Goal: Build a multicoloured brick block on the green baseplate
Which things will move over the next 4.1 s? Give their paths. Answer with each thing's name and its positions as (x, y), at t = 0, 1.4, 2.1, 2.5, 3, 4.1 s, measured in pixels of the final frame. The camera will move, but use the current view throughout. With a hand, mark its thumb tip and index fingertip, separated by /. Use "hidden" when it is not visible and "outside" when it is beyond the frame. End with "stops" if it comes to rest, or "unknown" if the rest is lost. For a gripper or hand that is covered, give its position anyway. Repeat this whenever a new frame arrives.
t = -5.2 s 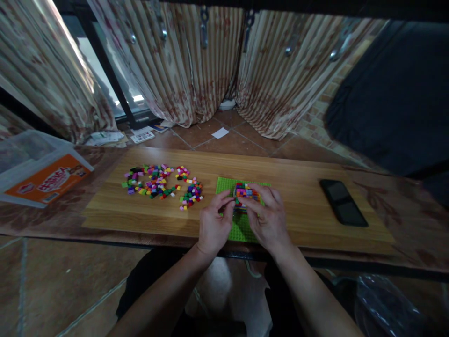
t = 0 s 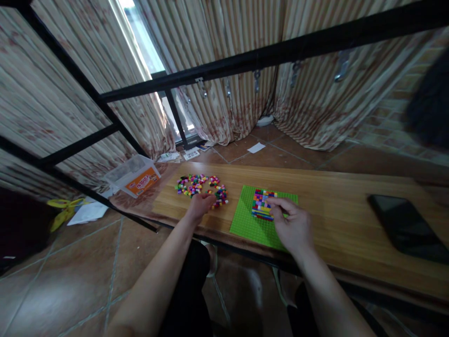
right hand: (272, 205)/(264, 203) (266, 206)/(259, 205) (262, 206)/(259, 203) (265, 204)/(262, 201) (276, 202)/(272, 201) (282, 205)/(277, 202)

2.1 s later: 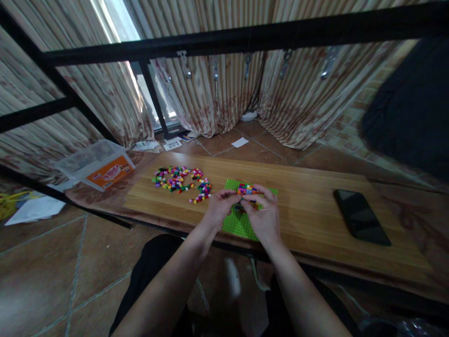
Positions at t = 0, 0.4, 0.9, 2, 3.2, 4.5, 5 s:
green baseplate with multicoloured brick block: (244, 205) (244, 205) (244, 205) (244, 205) (244, 205) (255, 207) (253, 206)
left hand: (243, 196)/(239, 196) (243, 195)/(239, 194) (221, 190)/(226, 196) (233, 206)/(228, 200) (245, 197)/(241, 191) (249, 188)/(246, 184) (251, 194)/(246, 179)
right hand: (245, 200)/(242, 198) (248, 198)/(245, 195) (259, 197)/(255, 195) (265, 200)/(260, 197) (248, 199)/(250, 201) (275, 185)/(262, 193) (272, 196)/(265, 188)

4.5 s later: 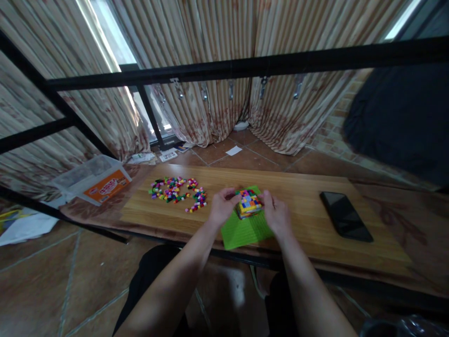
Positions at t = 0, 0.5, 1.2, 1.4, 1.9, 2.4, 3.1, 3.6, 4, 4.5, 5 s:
left hand: (242, 196)/(238, 191) (242, 200)/(238, 187) (234, 205)/(236, 185) (232, 203)/(234, 187) (194, 207)/(196, 203) (191, 212)/(194, 207) (187, 210)/(190, 204) (186, 201)/(189, 197) (175, 187)/(179, 189) stops
right hand: (264, 191)/(254, 199) (263, 202)/(257, 194) (261, 213)/(252, 206) (259, 213)/(251, 207) (263, 206)/(261, 205) unknown

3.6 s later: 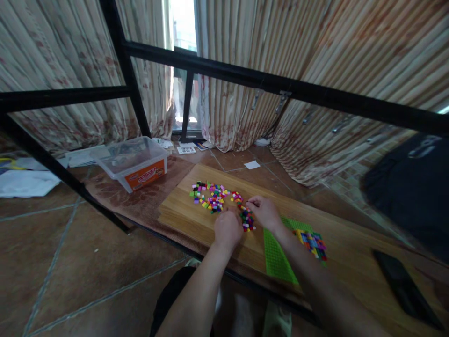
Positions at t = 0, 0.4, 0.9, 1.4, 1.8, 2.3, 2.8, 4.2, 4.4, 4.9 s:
small yellow brick: hidden hidden hidden (229, 193) (229, 193) (262, 208) (303, 228) (349, 226) (341, 227) (315, 227)
handful of small bricks: hidden (231, 212) (232, 211) (232, 211) (233, 211) (255, 223) hidden (290, 232) (290, 233) hidden
left hand: (238, 218)/(239, 213) (229, 198)/(235, 203) (231, 199)/(234, 202) (233, 201)/(236, 204) (231, 200)/(237, 204) (265, 206)/(263, 210) (311, 224)/(296, 236) (297, 221)/(299, 226) (301, 222)/(297, 227) (301, 227)/(299, 228)
right hand: (246, 204)/(245, 206) (240, 192)/(236, 194) (232, 196)/(229, 195) (232, 194)/(227, 189) (231, 196)/(228, 196) (264, 213)/(260, 208) (300, 232)/(296, 228) (352, 228)/(346, 222) (343, 230)/(337, 222) (317, 231)/(312, 228)

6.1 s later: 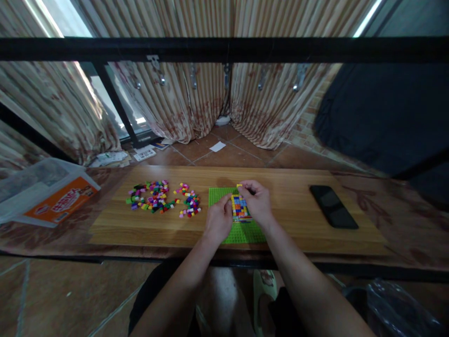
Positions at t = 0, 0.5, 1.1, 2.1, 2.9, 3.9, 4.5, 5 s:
small yellow brick: (239, 186) (232, 194) stops
small dark brick: hidden hidden hidden hidden (219, 201) (228, 194) (228, 195) (231, 195)
left hand: (231, 202)/(235, 195) (228, 196)/(232, 195) (230, 200)/(237, 195) (229, 199)/(235, 196) (206, 187)/(223, 190) (229, 193)/(226, 202) (229, 194)/(227, 206) unknown
right hand: (239, 187)/(239, 186) (235, 191)/(233, 195) (239, 190)/(236, 192) (237, 192)/(235, 195) (240, 187)/(237, 187) (232, 196)/(228, 196) (228, 200)/(226, 193) (234, 199)/(231, 195)

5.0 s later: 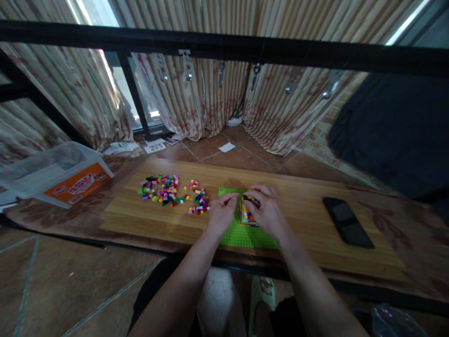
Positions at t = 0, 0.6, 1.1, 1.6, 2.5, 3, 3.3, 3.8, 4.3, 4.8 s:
right hand: (246, 201)/(242, 196) (245, 201)/(243, 196) (245, 196)/(242, 195) (246, 196)/(242, 198) (255, 196)/(248, 195) (247, 194)/(245, 194) (247, 194)/(245, 195) (263, 186)/(257, 187) (244, 202)/(238, 198) (232, 211)/(226, 204)

